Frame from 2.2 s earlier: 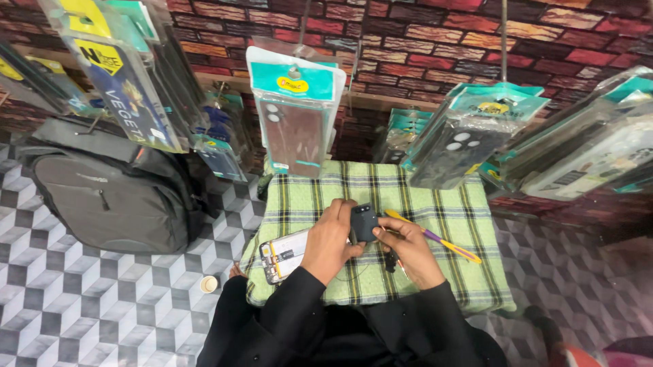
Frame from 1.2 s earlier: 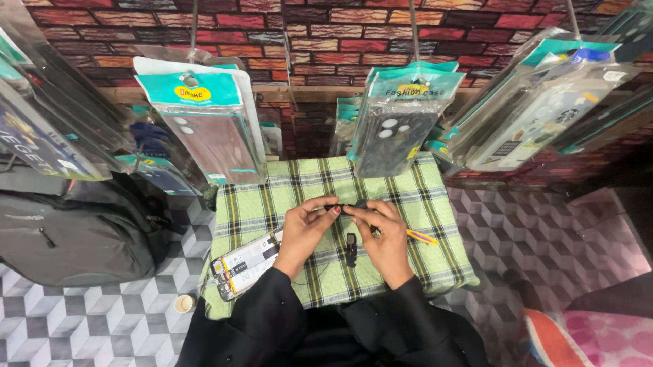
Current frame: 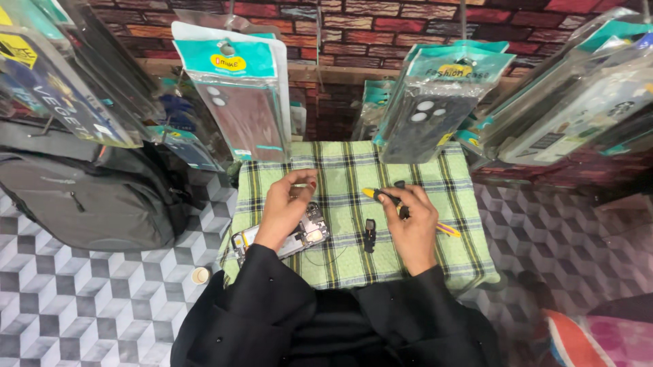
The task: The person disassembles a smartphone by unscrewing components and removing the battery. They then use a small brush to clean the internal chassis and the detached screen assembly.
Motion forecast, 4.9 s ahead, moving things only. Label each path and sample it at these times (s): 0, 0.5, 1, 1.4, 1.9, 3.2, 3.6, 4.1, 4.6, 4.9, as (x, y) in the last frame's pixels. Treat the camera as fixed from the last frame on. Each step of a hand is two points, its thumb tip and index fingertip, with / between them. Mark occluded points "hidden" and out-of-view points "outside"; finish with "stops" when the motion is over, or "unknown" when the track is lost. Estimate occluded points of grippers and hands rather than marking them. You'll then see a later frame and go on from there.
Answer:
opened smartphone chassis: (285, 238) (289, 233) stops
black motherboard cover plate: (387, 197) (349, 177) stops
phone motherboard: (313, 225) (316, 223) (323, 220) (323, 220) (323, 220) (325, 217) stops
small precision screwdriver: (402, 201) (400, 196) (342, 228) (341, 230) (341, 232) (347, 229) (346, 227) (349, 229) (379, 228) (396, 228)
left hand: (310, 189)/(316, 175) (306, 240)/(306, 200) (307, 254)/(310, 205) (310, 250)/(309, 207) (316, 242)/(308, 204) (319, 237)/(311, 203) (319, 235)/(311, 202) (319, 235)/(312, 203) (323, 237)/(313, 201) (330, 246)/(315, 199)
right hand: (382, 197)/(387, 189) (382, 199)/(386, 179) (323, 256)/(330, 246) (324, 254)/(330, 246) (323, 257)/(330, 250) (330, 253)/(335, 248) (330, 254)/(334, 249) (330, 252)/(334, 249) (353, 215)/(352, 213) (381, 191)/(379, 186)

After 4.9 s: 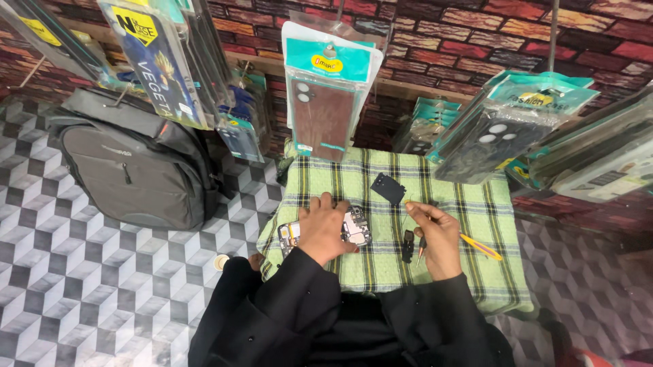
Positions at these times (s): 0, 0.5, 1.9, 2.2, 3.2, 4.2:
small precision screwdriver: (421, 247) (400, 232) (377, 234) stops
left hand: (354, 254)/(344, 206) (353, 252)/(347, 213) (334, 233)/(331, 226) (333, 234)/(333, 224) (339, 233)/(338, 225) (343, 239)/(341, 234)
right hand: (411, 207)/(409, 203) (383, 228)/(381, 221) (358, 240)/(364, 213) (358, 240)/(364, 213) (354, 234)/(359, 215) (353, 234)/(359, 213)

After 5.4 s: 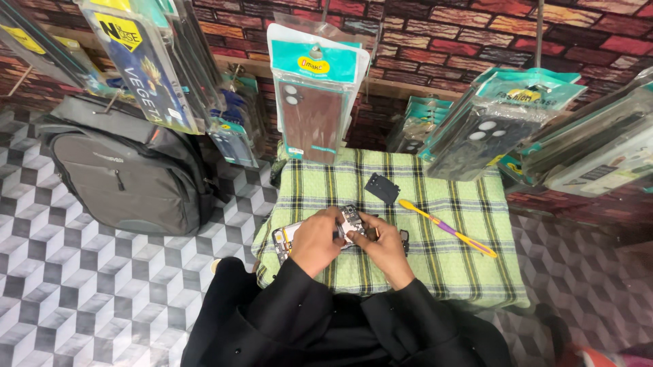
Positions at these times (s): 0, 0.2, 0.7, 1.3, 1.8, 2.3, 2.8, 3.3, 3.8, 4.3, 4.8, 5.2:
opened smartphone chassis: (322, 233) (324, 232) (323, 235) (326, 235) (325, 234) (327, 234) (341, 238) (335, 234) (337, 231) (336, 228) (333, 232) (334, 233)
phone motherboard: (351, 222) (350, 222) (351, 224) (352, 220) (352, 222) (370, 210) (391, 201) (387, 197) stops
white phone battery: hidden hidden (322, 235) (325, 235) (325, 234) (326, 235) (338, 241) (330, 238) stops
small precision screwdriver: (369, 232) (376, 231) (375, 234) (378, 225) (377, 225) (399, 225) (414, 238) (403, 222) (358, 220) (353, 213) (352, 197) (347, 191)
left hand: (342, 242)/(338, 222) (343, 250)/(336, 220) (316, 255)/(311, 220) (320, 254)/(312, 219) (320, 254)/(311, 219) (321, 254)/(312, 220) (336, 259)/(317, 216) (312, 268)/(309, 230) (323, 265)/(314, 246) (327, 267)/(317, 259) (334, 268)/(319, 257) (339, 269)/(321, 255)
right hand: (350, 235)/(355, 214) (352, 236)/(359, 214) (352, 246)/(357, 208) (357, 233)/(361, 204) (361, 227)/(363, 203) (382, 212)/(385, 190) (405, 216)/(417, 187) (390, 216)/(383, 206) (358, 230)/(355, 210) (349, 224)/(352, 208) (349, 223)/(334, 205) (346, 216)/(337, 202)

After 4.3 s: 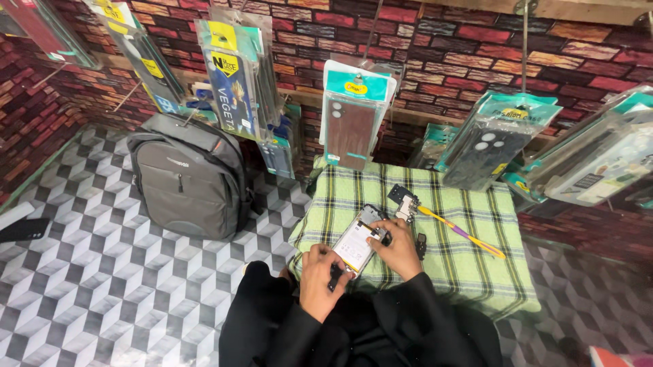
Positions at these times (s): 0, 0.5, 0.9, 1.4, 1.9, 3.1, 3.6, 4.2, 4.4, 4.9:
white phone battery: (355, 246) (353, 247) (354, 250) (359, 250) (359, 250) (367, 253) (443, 227) (420, 232) stops
small precision screwdriver: (374, 231) (375, 215) (370, 209) (372, 206) (375, 208) (379, 238) (467, 230) (452, 236) (450, 237) (390, 259)
left hand: (349, 277)/(340, 268) (356, 278)/(343, 265) (360, 281)/(344, 265) (362, 280)/(345, 262) (364, 278)/(342, 253) (362, 276)/(337, 247) (349, 271)/(337, 248) (366, 276)/(326, 235) (364, 273)/(326, 234) (367, 269)/(329, 235)
right hand: (370, 241)/(374, 226) (371, 239)/(358, 220) (368, 233)/(361, 219) (369, 219)/(367, 218) (380, 228)/(367, 220) (373, 254)/(372, 251) (451, 231)/(450, 231) (432, 241)/(440, 221) (433, 243)/(444, 221) (381, 262)/(374, 251)

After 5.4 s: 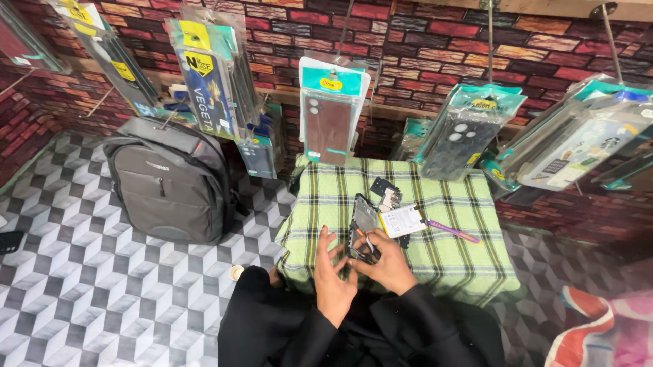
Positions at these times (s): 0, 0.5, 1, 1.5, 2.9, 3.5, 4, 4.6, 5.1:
opened smartphone chassis: (363, 228) (361, 229) (355, 224) (359, 224) (345, 225) (344, 225) (344, 228) stops
left hand: (353, 266)/(325, 230) (346, 253)/(353, 242) (349, 251)/(356, 238) (355, 254)/(352, 242) (333, 246)/(344, 245) (328, 246)/(339, 245) (327, 251)/(343, 250) (322, 255)/(346, 252) (322, 255)/(347, 251)
right hand: (350, 264)/(358, 247) (354, 267)/(358, 251) (365, 264)/(365, 247) (364, 264)/(367, 249) (365, 261)/(364, 247) (366, 267)/(363, 248) (366, 261)/(365, 251) (364, 256)/(364, 251) (366, 253)/(365, 251)

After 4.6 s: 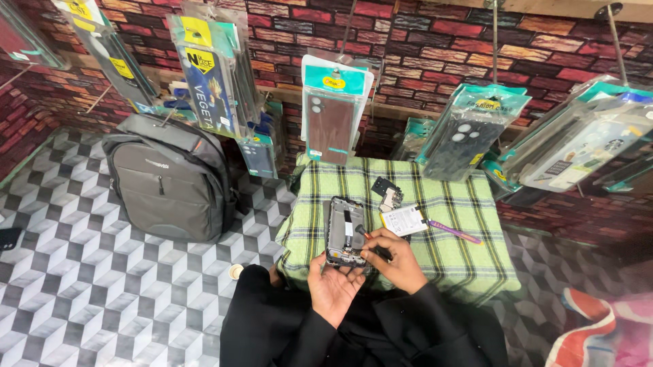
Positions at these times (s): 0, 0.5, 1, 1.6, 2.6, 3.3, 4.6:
small precision screwdriver: (370, 240) (370, 238) (368, 244) (364, 247) (369, 247) (370, 251) (360, 249)
left hand: (322, 253)/(346, 251) (322, 254)/(347, 250) (322, 253)/(348, 251) (348, 263)/(351, 254) (348, 261)/(352, 258) (331, 255)/(352, 254) (330, 255)/(352, 254)
right hand: (364, 255)/(364, 250) (366, 253)/(365, 250) (364, 267)/(365, 259) (361, 265)/(359, 256) (362, 273)/(365, 260) (364, 271)/(363, 259) (356, 275)/(360, 266)

